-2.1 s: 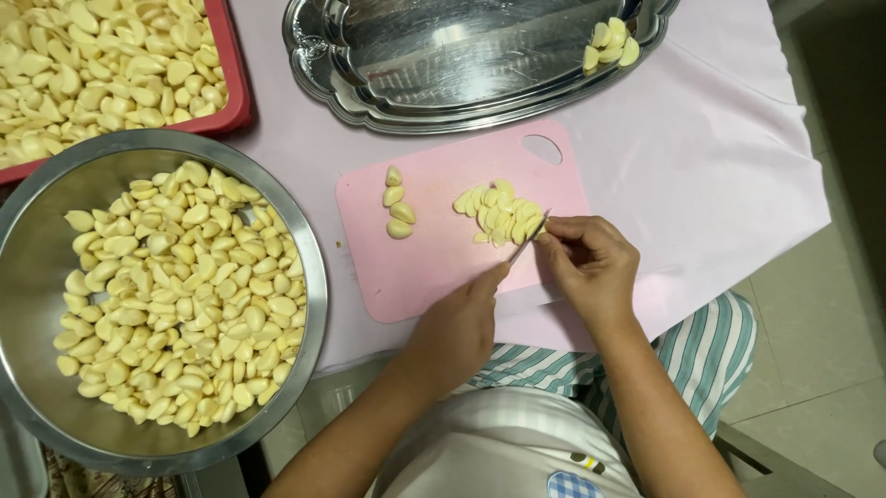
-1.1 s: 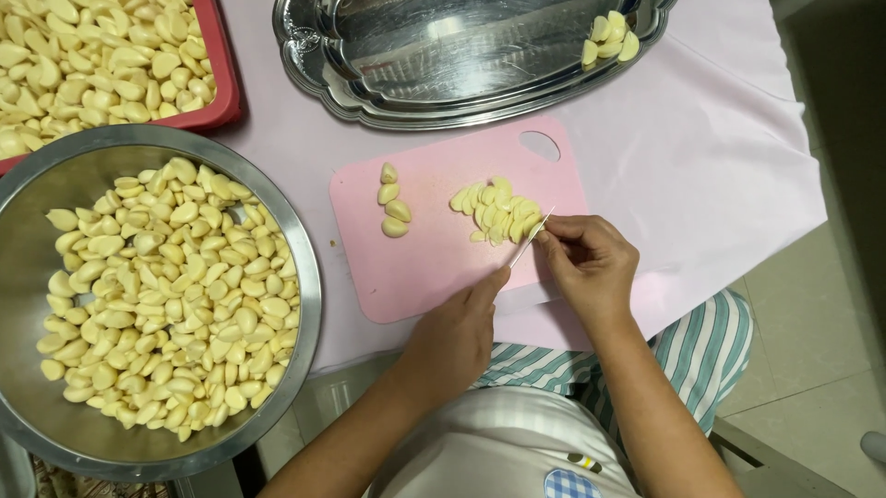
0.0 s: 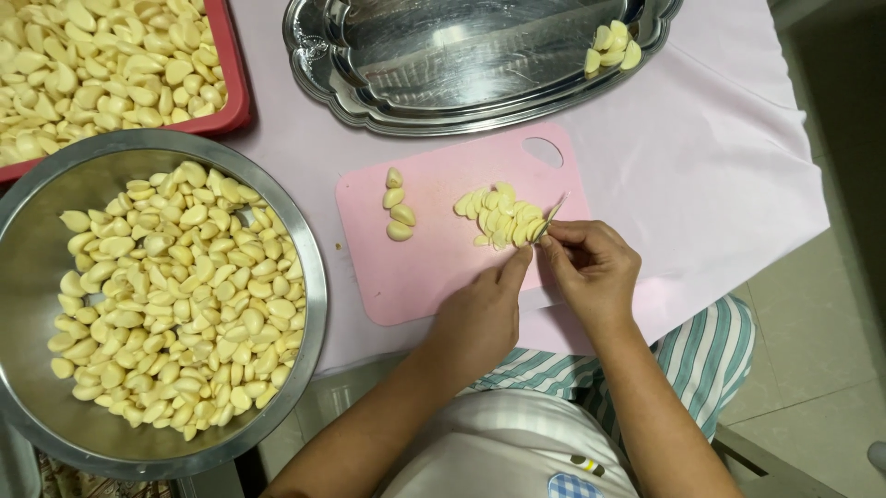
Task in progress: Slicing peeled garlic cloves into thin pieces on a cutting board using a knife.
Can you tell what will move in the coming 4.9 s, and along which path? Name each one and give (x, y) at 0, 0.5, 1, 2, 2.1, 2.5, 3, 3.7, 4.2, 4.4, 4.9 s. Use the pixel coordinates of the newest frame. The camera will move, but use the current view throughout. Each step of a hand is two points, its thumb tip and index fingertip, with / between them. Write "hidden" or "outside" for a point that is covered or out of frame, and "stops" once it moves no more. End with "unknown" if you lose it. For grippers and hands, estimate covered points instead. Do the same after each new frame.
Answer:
small knife with green handle: (537, 234) (523, 255) (522, 260) (537, 237) (538, 236) (523, 253) (522, 260) (522, 261) (524, 259) stops
left hand: (508, 296)/(524, 249) (492, 315)/(506, 276) (491, 322)/(505, 281) (510, 300)/(523, 257) (511, 296)/(526, 250) (493, 310)/(508, 271) (490, 316)/(507, 274) (489, 318)/(506, 281) (493, 316)/(511, 276) stops

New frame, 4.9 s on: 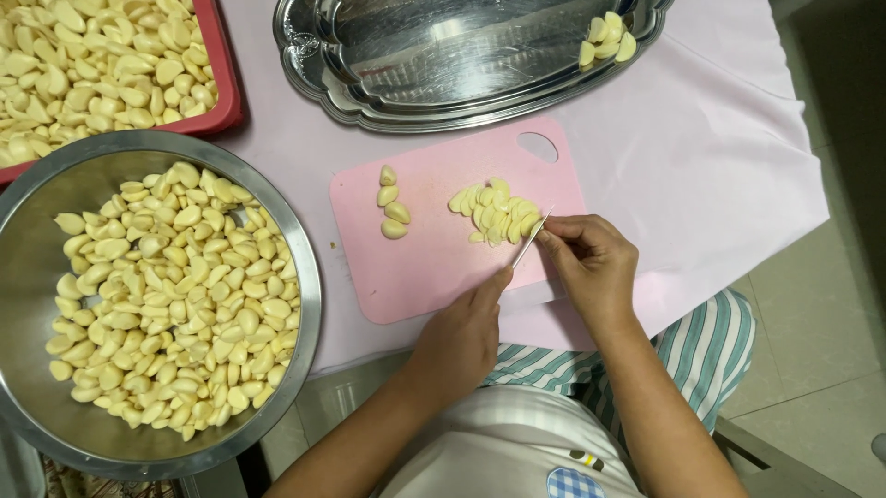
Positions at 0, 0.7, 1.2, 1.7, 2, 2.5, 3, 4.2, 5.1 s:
small knife with green handle: (523, 250) (524, 249) (525, 249) (530, 235) (523, 244) (505, 266) (505, 264) (490, 303) (482, 250)
partly sliced garlic clove: (537, 228) (537, 228) (537, 228) (537, 226) (537, 225) (538, 232) (557, 211) (625, 22) (625, 22)
peeled garlic clove: (397, 212) (397, 212) (397, 212) (397, 212) (397, 212) (397, 212) (397, 212) (394, 208) (506, 255)
left hand: (494, 309)/(509, 268) (495, 305)/(511, 266) (496, 305)/(511, 266) (505, 296)/(516, 257) (495, 302)/(507, 261) (475, 300)/(496, 271) (468, 305)/(492, 279) (473, 323)/(499, 298) (451, 287)/(464, 264)
right hand: (538, 231)/(547, 227) (537, 232)/(546, 228) (537, 232)/(545, 227) (538, 231)/(544, 226) (537, 231)/(546, 224) (533, 241)/(544, 224) (570, 210)/(565, 194) (392, 208)/(391, 206) (506, 268)/(505, 244)

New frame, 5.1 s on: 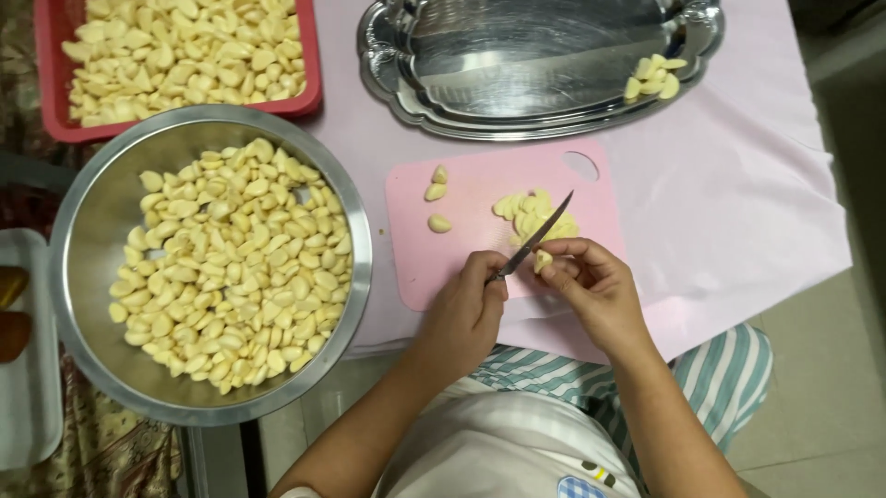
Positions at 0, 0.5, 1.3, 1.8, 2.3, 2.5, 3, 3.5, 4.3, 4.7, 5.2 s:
small knife with green handle: (526, 248) (526, 246) (540, 258) (471, 244) (401, 245) (423, 236) (554, 269) (562, 256) stops
peeled garlic clove: (543, 260) (523, 271) (525, 274) (527, 270) (576, 255) (591, 248) (584, 248) stops
left hand: (494, 278)/(506, 260) (522, 277)/(499, 277) (523, 283)/(500, 289) (465, 265)/(474, 302) (394, 239)/(422, 249) (423, 237)/(446, 237) (529, 316)/(541, 278) (529, 311)/(543, 275) (537, 309)/(553, 270) (535, 314)/(552, 269) (531, 316)/(548, 275)
right hand: (543, 270)/(544, 249) (525, 279)/(525, 263) (523, 279)/(521, 264) (530, 275)/(528, 257) (578, 265)/(585, 245) (587, 263)/(598, 240) (582, 259)/(590, 239) stops

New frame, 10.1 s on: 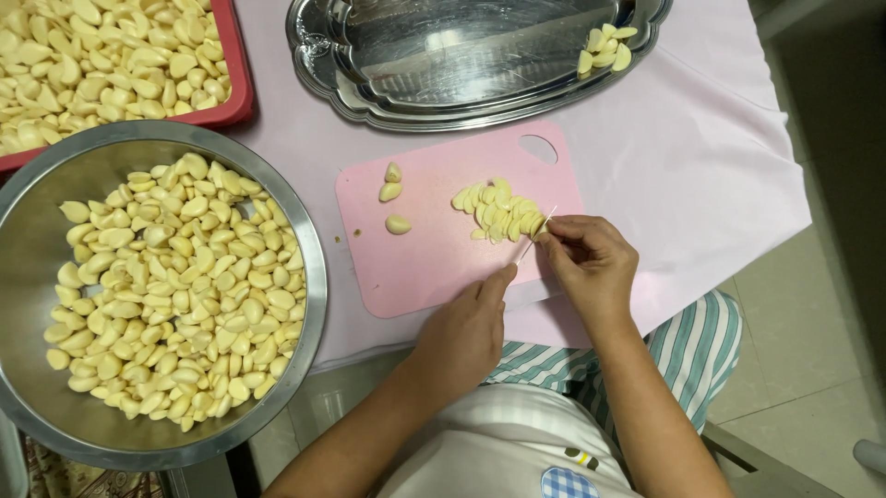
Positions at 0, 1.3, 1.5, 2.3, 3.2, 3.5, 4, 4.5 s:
small knife with green handle: (527, 246) (541, 226) (543, 222) (527, 247) (534, 241) (537, 235) (534, 241) (528, 252)
left hand: (498, 303)/(510, 267) (514, 282)/(526, 245) (520, 278)/(531, 242) (499, 303)/(510, 266) (508, 295)/(520, 260) (512, 290)/(523, 252) (503, 311)/(516, 264) (501, 307)/(510, 274)

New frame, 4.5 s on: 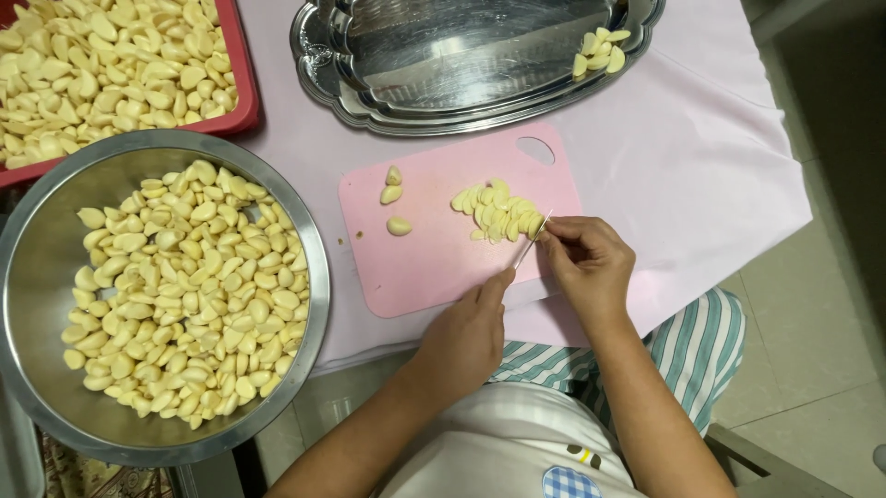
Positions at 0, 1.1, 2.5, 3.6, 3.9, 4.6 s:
small knife with green handle: (526, 250) (537, 229) (533, 240) (524, 254) (525, 255) (532, 242)
left hand: (500, 305)/(509, 273) (515, 283)/(524, 249) (506, 292)/(518, 260) (497, 310)/(508, 275) (497, 310)/(509, 276) (509, 293)/(520, 260)

